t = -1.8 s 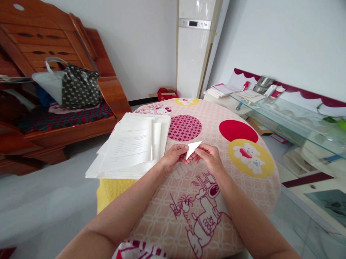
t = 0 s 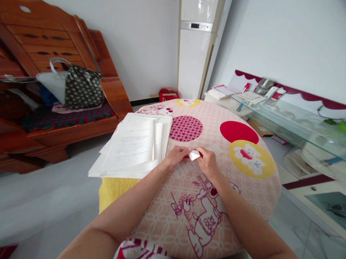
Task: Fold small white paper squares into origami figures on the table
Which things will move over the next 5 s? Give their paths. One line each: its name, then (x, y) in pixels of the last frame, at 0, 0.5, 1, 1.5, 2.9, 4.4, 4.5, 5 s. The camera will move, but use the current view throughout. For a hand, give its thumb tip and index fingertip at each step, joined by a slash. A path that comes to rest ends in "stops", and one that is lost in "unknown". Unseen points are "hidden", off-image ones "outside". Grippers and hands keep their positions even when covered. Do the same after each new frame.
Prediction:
left hand: (195, 149)/(195, 155) (193, 150)/(192, 154) (194, 154)/(194, 155) (194, 152)/(193, 153) (196, 153)/(192, 155) (189, 145)/(184, 154) stops
right hand: (198, 155)/(193, 153) (197, 151)/(195, 152) (195, 153)/(195, 158) (197, 150)/(196, 154) (191, 156)/(192, 162) stops

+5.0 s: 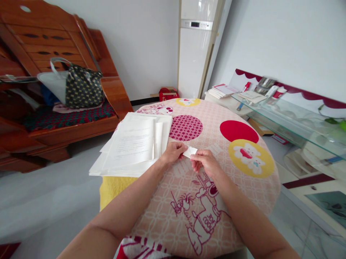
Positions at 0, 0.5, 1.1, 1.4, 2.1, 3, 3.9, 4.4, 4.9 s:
small folded white paper: (190, 152) (191, 160) (191, 163) (193, 163) (190, 161) (192, 159) (194, 152) (195, 155) (197, 155)
left hand: (189, 147)/(185, 153) (187, 160)/(191, 159) (186, 161)/(191, 161) (188, 165)/(191, 163) (187, 158)/(186, 163) (191, 157)/(191, 154) (195, 150)/(193, 148) (196, 151)/(195, 151) (196, 157)/(197, 149)
right hand: (190, 157)/(192, 161) (189, 164)/(193, 168) (198, 162)/(193, 162) (197, 163)/(192, 163) (196, 158)/(196, 162) (196, 156)/(198, 159) (198, 151)/(197, 153) stops

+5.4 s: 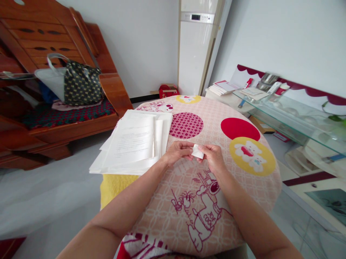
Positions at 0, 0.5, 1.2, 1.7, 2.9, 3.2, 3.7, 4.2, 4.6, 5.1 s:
small folded white paper: (198, 151) (194, 152) (194, 153) (195, 155) (188, 146) (188, 151) (187, 156) stops
left hand: (196, 153)/(198, 148) (195, 154)/(195, 155) (195, 154)/(194, 155) (197, 156)/(193, 158) (191, 144)/(188, 150) (192, 149)/(190, 154) (189, 154)/(186, 160) (183, 163)/(184, 162) (182, 160)/(184, 163) (183, 157)/(179, 161)
right hand: (198, 146)/(198, 152) (194, 147)/(197, 155) (195, 148)/(196, 154) (198, 153)/(196, 158) (198, 148)/(192, 145) (197, 150)/(189, 149) (192, 157)/(191, 164) (191, 161)/(190, 167) (190, 158)/(192, 165) (191, 156)/(192, 161)

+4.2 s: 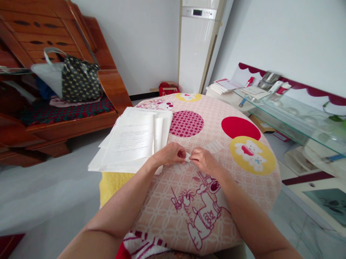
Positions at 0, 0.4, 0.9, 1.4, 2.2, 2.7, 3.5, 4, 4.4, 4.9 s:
small folded white paper: (188, 158) (187, 155) (188, 155) (188, 156) (188, 156) (189, 154) (190, 149) (192, 148) (192, 152) (192, 149)
left hand: (183, 162)/(184, 161) (182, 158)/(184, 161) (183, 155)/(179, 160) (182, 156)/(183, 156) (184, 156)/(185, 156) (193, 154)/(186, 157) (191, 147)/(183, 153) (192, 147)/(182, 153) (191, 151)/(182, 154) (192, 148)/(184, 153)
right hand: (191, 159)/(190, 165) (190, 157)/(192, 163) (191, 155)/(192, 159) (192, 155)/(191, 157) (190, 158)/(190, 158) (191, 153)/(194, 155) (196, 147)/(196, 151) (195, 152)/(197, 150) (194, 155)/(197, 155) (194, 152)/(194, 154)

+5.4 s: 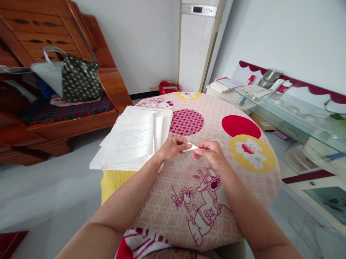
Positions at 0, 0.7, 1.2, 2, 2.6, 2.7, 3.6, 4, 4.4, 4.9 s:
left hand: (192, 146)/(185, 152) (192, 145)/(190, 153) (192, 153)/(191, 157) (192, 154)/(188, 157) (192, 150)/(188, 153) (192, 149)/(188, 152) (199, 149)/(191, 152) (198, 147)/(190, 151) (196, 145)/(190, 152) (190, 138)/(189, 143)
right hand: (194, 151)/(194, 151) (197, 146)/(198, 151) (198, 147)/(200, 152) (198, 148)/(200, 153) (197, 146)/(199, 151) (197, 145)/(199, 151) (196, 146)/(200, 153) (198, 145)/(199, 151) (198, 144)/(198, 151) (196, 146)/(194, 148)

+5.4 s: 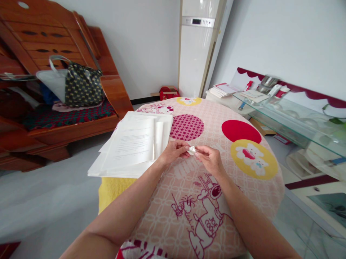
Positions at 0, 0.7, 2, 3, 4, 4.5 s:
small folded white paper: (192, 150) (193, 160) (191, 158) (192, 155) (193, 154) (192, 158)
left hand: (192, 148)/(190, 149) (189, 158)/(191, 156) (187, 156)/(189, 156) (189, 152)/(189, 153) (190, 153)/(191, 151) (187, 156)/(193, 153)
right hand: (195, 154)/(193, 150) (197, 157)/(194, 159) (193, 156)/(192, 160) (195, 155)/(194, 155) (195, 155)/(190, 153) (196, 158)/(191, 156)

